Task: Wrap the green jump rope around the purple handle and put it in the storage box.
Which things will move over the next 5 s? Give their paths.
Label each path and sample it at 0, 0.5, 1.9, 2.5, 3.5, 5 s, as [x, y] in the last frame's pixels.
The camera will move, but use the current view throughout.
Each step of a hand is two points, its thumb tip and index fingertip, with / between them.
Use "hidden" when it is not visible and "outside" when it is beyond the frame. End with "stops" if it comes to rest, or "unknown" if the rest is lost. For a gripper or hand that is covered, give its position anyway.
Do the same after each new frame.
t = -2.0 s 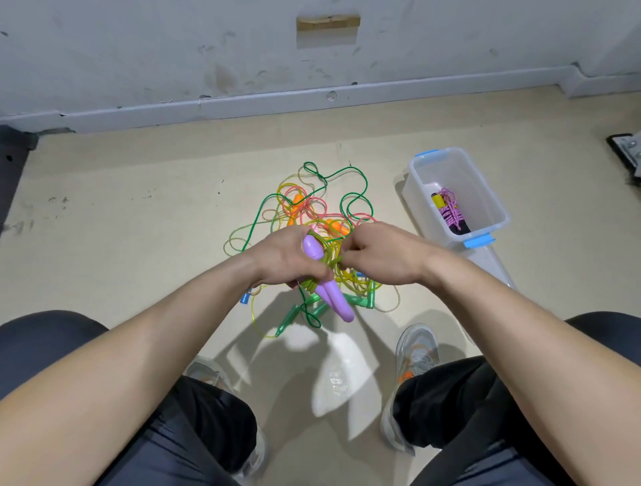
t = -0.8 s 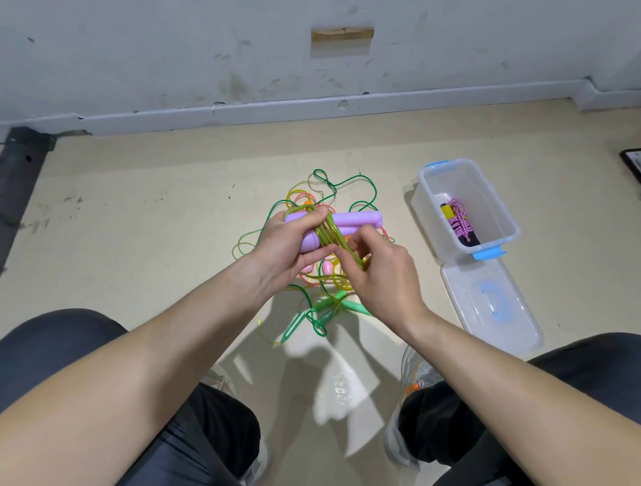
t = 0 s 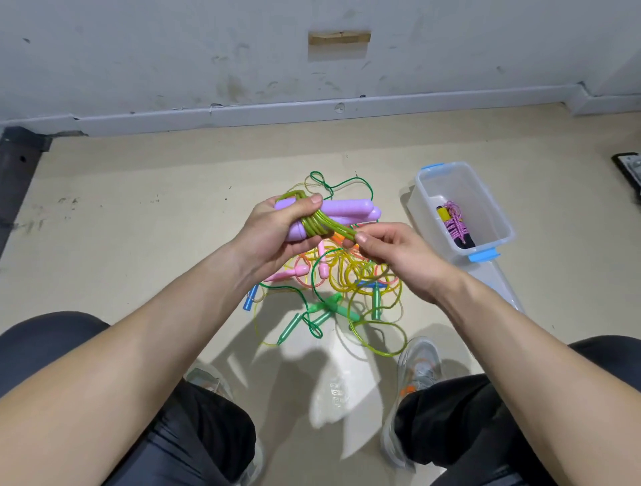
green jump rope with purple handles: [322, 219] [333, 285] [333, 279] [321, 239] [332, 249] [329, 254]
left hand: [323, 199]/[319, 199] [338, 295]/[334, 263] [343, 291]/[328, 254] [327, 220]/[305, 220] [345, 251]/[319, 217] [334, 241]/[315, 217]
right hand: [353, 235]/[343, 248] [352, 295]/[351, 289] [344, 286]/[372, 288] [330, 266]/[333, 255] [361, 258]/[358, 274] [368, 240]/[365, 264]

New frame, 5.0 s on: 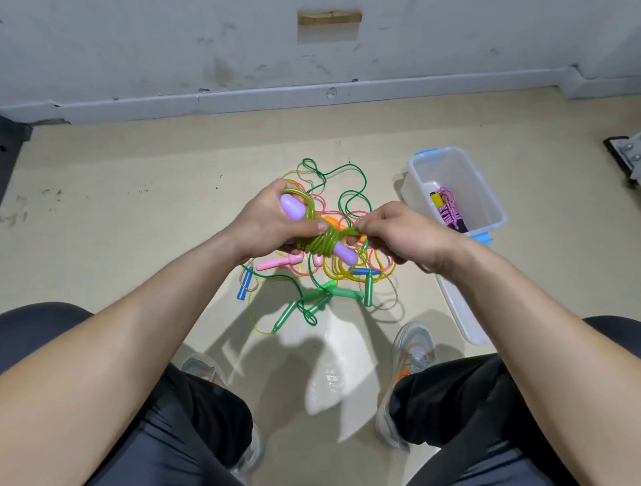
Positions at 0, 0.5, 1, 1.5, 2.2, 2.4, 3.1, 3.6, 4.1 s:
green jump rope with purple handles: [320, 238] [318, 205] [321, 210] [324, 239] [312, 253] [313, 259] [314, 257] [309, 289] [302, 275]
left hand: [326, 225]/[306, 202] [314, 187]/[288, 185] [313, 189]/[308, 194] [323, 217]/[328, 230] [314, 231]/[322, 248] [317, 233]/[324, 249] [317, 242]/[308, 227] [314, 284]/[323, 246] [312, 282]/[313, 235]
right hand: [360, 224]/[358, 248] [346, 222]/[341, 202] [348, 216]/[361, 226] [353, 251]/[361, 245] [351, 257]/[346, 254] [344, 266]/[355, 247] [337, 268]/[351, 255] [349, 290]/[347, 287] [347, 282]/[318, 297]

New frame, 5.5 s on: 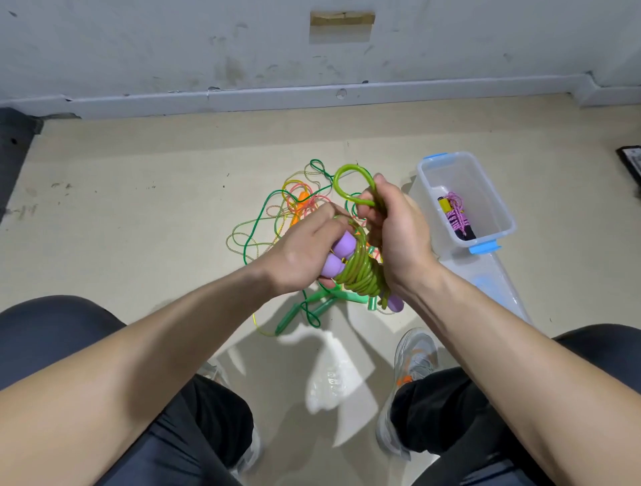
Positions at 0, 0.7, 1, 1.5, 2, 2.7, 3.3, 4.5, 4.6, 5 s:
green jump rope with purple handles: [359, 269] [345, 261] [340, 266] [334, 260] [338, 261] [333, 258] [321, 254] [329, 290] [331, 296] [332, 314]
left hand: [345, 218]/[355, 228] [318, 217]/[333, 222] [316, 224]/[334, 225] [312, 218]/[328, 223] [324, 222]/[341, 222] [322, 222]/[346, 218] [326, 217]/[330, 231] [339, 239]/[347, 264] [343, 245]/[353, 269] [351, 272]/[340, 292]
right hand: [376, 177]/[364, 206] [340, 188]/[352, 217] [335, 206]/[349, 221] [325, 222]/[343, 234] [329, 221]/[347, 234] [336, 219]/[344, 227] [329, 225]/[337, 224] [342, 215]/[341, 220] [342, 212]/[341, 218] [341, 219]/[342, 224]

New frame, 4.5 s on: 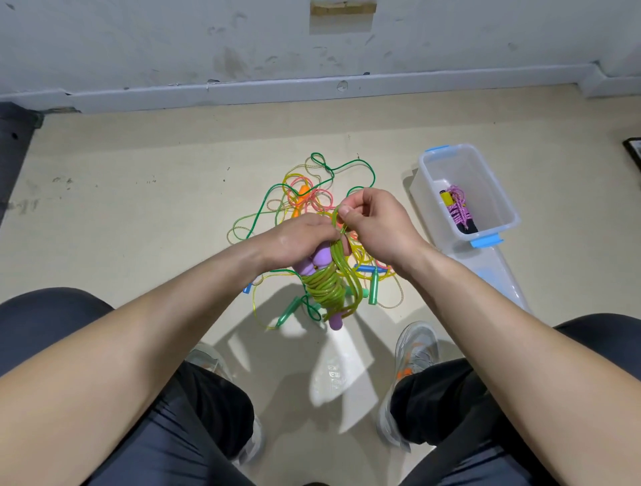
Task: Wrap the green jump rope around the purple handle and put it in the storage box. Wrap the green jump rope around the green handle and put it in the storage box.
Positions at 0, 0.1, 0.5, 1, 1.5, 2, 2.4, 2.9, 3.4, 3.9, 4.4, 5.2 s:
green jump rope with purple handles: [327, 283] [330, 288] [331, 306] [338, 291] [339, 240] [345, 218] [413, 157] [493, 170] [467, 191] [444, 210] stops
left hand: [338, 231]/[345, 256] [342, 238]/[352, 262] [350, 264]/[339, 285] [349, 257]/[343, 273] [328, 190]/[327, 212] [307, 162]/[320, 178] [378, 101]/[388, 103] [464, 132]/[464, 132] [469, 157]/[466, 164] [441, 184]/[442, 188] [430, 160]/[428, 159] [322, 282]/[319, 280]
right hand: [341, 207]/[340, 213] [341, 204]/[341, 210] [340, 211]/[341, 216] [338, 201]/[338, 203] [346, 201]/[332, 230] [365, 204]/[340, 214] [428, 171]/[427, 146] [493, 195]/[508, 168] [460, 213]/[475, 200] [455, 230]/[450, 224] [458, 176]/[459, 184] [371, 277]/[375, 279]

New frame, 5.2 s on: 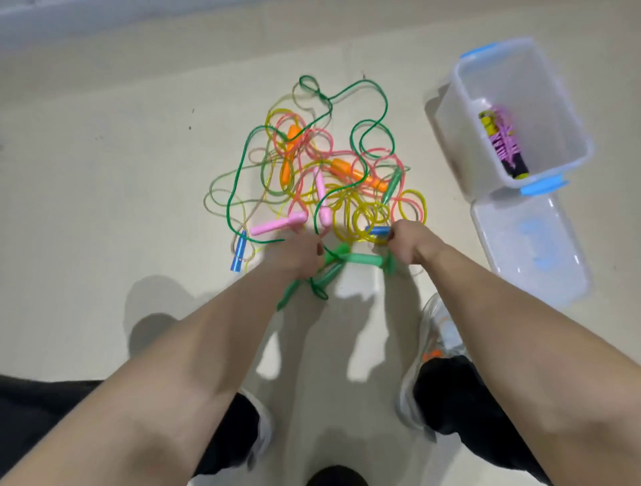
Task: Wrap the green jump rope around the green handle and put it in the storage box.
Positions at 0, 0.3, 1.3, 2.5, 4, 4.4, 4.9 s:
green jump rope with green handles: [390, 259] [390, 245] [283, 254] [263, 272] [187, 245] [215, 201] [224, 212]
left hand: [325, 258]/[321, 255] [336, 262]/[333, 257] [343, 163]/[363, 181] [245, 89]/[288, 149] [242, 78]/[241, 101] [120, 100]/[138, 115] [169, 75]/[168, 81]
right hand: [388, 246]/[393, 247] [381, 250]/[395, 253] [352, 199]/[367, 135] [352, 135]/[311, 136] [418, 100]/[436, 125] [534, 116]/[578, 125] [429, 185]/[433, 189]

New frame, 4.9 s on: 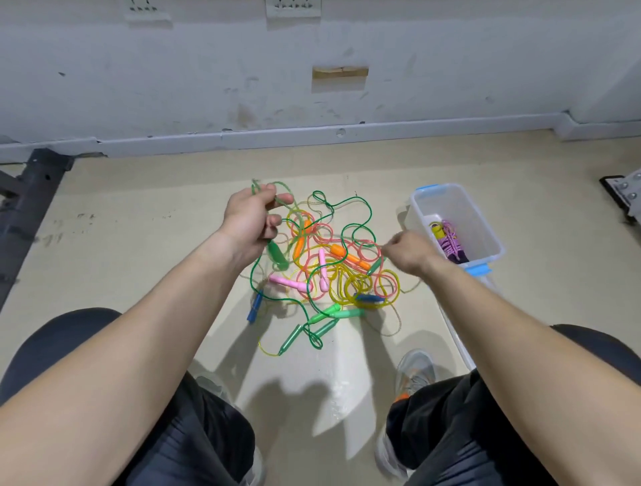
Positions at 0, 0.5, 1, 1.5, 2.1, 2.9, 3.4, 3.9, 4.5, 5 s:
green jump rope with green handles: [276, 253] [300, 246] [310, 256] [316, 262] [261, 223] [315, 237] [324, 229] [271, 229] [229, 248] [332, 211]
left hand: [272, 191]/[273, 193] [283, 191]/[283, 194] [273, 208]/[275, 208] [323, 244]/[313, 246] [263, 204]/[269, 212] [345, 243]/[342, 238] [357, 221]/[338, 243] [290, 226]/[292, 237] [236, 250]/[246, 256] [354, 212]/[354, 226]
right hand: [384, 251]/[389, 255] [300, 256]/[299, 252] [327, 256]/[318, 259] [334, 252]/[326, 254] [353, 243]/[358, 265] [373, 205]/[376, 225] [367, 195]/[375, 217] [420, 195]/[414, 206] [471, 207]/[458, 206] [362, 168]/[360, 191]

